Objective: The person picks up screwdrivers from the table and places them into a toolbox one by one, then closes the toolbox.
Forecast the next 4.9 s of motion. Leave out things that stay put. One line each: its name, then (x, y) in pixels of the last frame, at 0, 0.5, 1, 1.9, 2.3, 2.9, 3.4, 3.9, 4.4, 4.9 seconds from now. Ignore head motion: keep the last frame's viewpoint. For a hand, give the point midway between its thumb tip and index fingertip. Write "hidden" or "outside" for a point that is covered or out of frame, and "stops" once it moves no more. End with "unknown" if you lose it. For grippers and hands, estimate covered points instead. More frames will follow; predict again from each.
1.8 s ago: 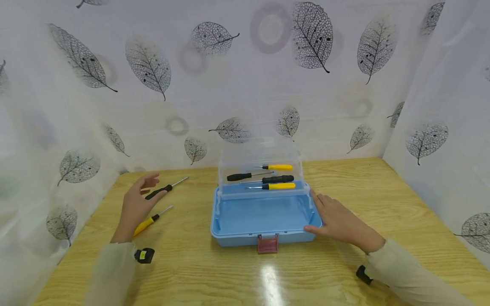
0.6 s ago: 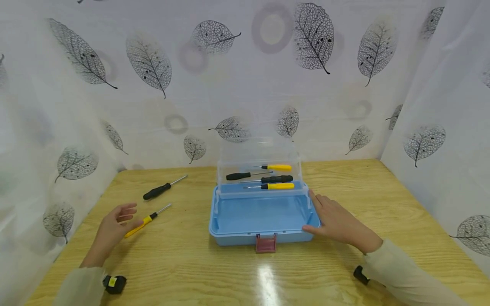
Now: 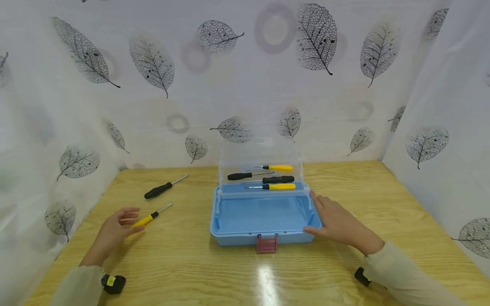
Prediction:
yellow-handled screwdriver: (151, 218) (150, 218) (150, 218) (150, 218) (151, 217) (151, 209) (160, 201) (169, 195) (179, 189) (190, 183)
left hand: (142, 218) (140, 223) (139, 226) (138, 229) (138, 226) (138, 218) (149, 209) (158, 202) (167, 196) (176, 190)

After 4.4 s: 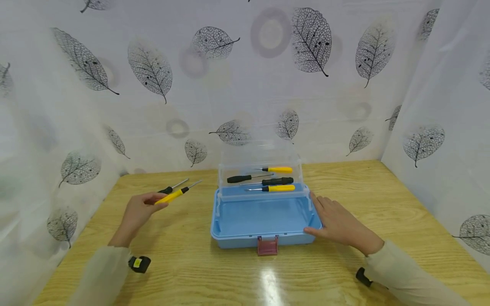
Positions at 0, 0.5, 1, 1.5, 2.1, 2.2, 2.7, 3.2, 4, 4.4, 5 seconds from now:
yellow-handled screwdriver: (178, 193) (189, 187) (200, 184) (216, 179) (239, 172) (242, 171) (249, 174) (251, 176) (253, 179) stops
left hand: (167, 200) (176, 194) (186, 191) (201, 183) (225, 175) (228, 174) (236, 175) (239, 177) (239, 180) stops

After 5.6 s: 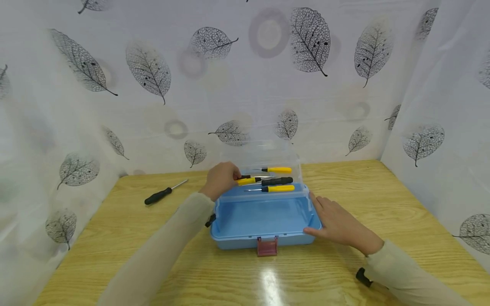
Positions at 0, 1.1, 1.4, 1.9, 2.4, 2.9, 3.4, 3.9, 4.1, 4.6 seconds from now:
left hand: (238, 182) (233, 175) (224, 173) (193, 171) (168, 170) (161, 178) (161, 181) (159, 184) stops

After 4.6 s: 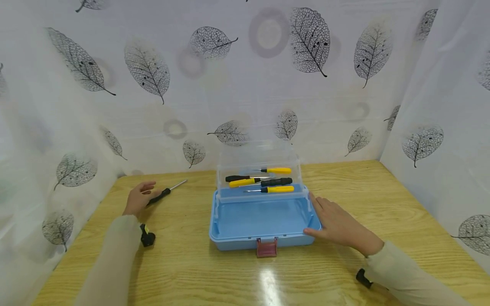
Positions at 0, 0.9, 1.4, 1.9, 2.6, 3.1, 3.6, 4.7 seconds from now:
black-handled screwdriver: (165, 193) (165, 192) (165, 192) (165, 192) (165, 192) (165, 193) (167, 189) (173, 180)
left hand: (157, 187) (157, 194) (158, 197) (158, 200) (157, 200) (157, 199) (159, 196) (163, 186)

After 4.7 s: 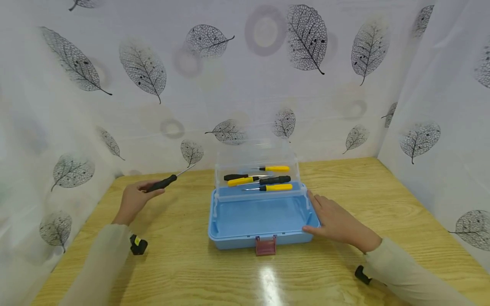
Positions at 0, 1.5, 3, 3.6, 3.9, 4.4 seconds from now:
black-handled screwdriver: (171, 179) (196, 173) (238, 178) (243, 183) (245, 184) (247, 187)
left hand: (161, 185) (186, 180) (226, 182) (231, 184) (232, 186) (233, 190)

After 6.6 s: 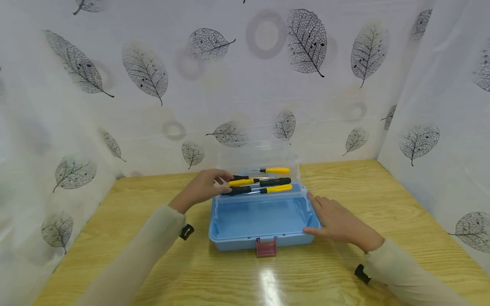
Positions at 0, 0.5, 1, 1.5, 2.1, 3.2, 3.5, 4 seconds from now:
left hand: (231, 185) (222, 177) (210, 172) (212, 181) (216, 187) (217, 184) stops
right hand: (306, 212) (307, 193) (305, 169) (302, 168) (296, 173) stops

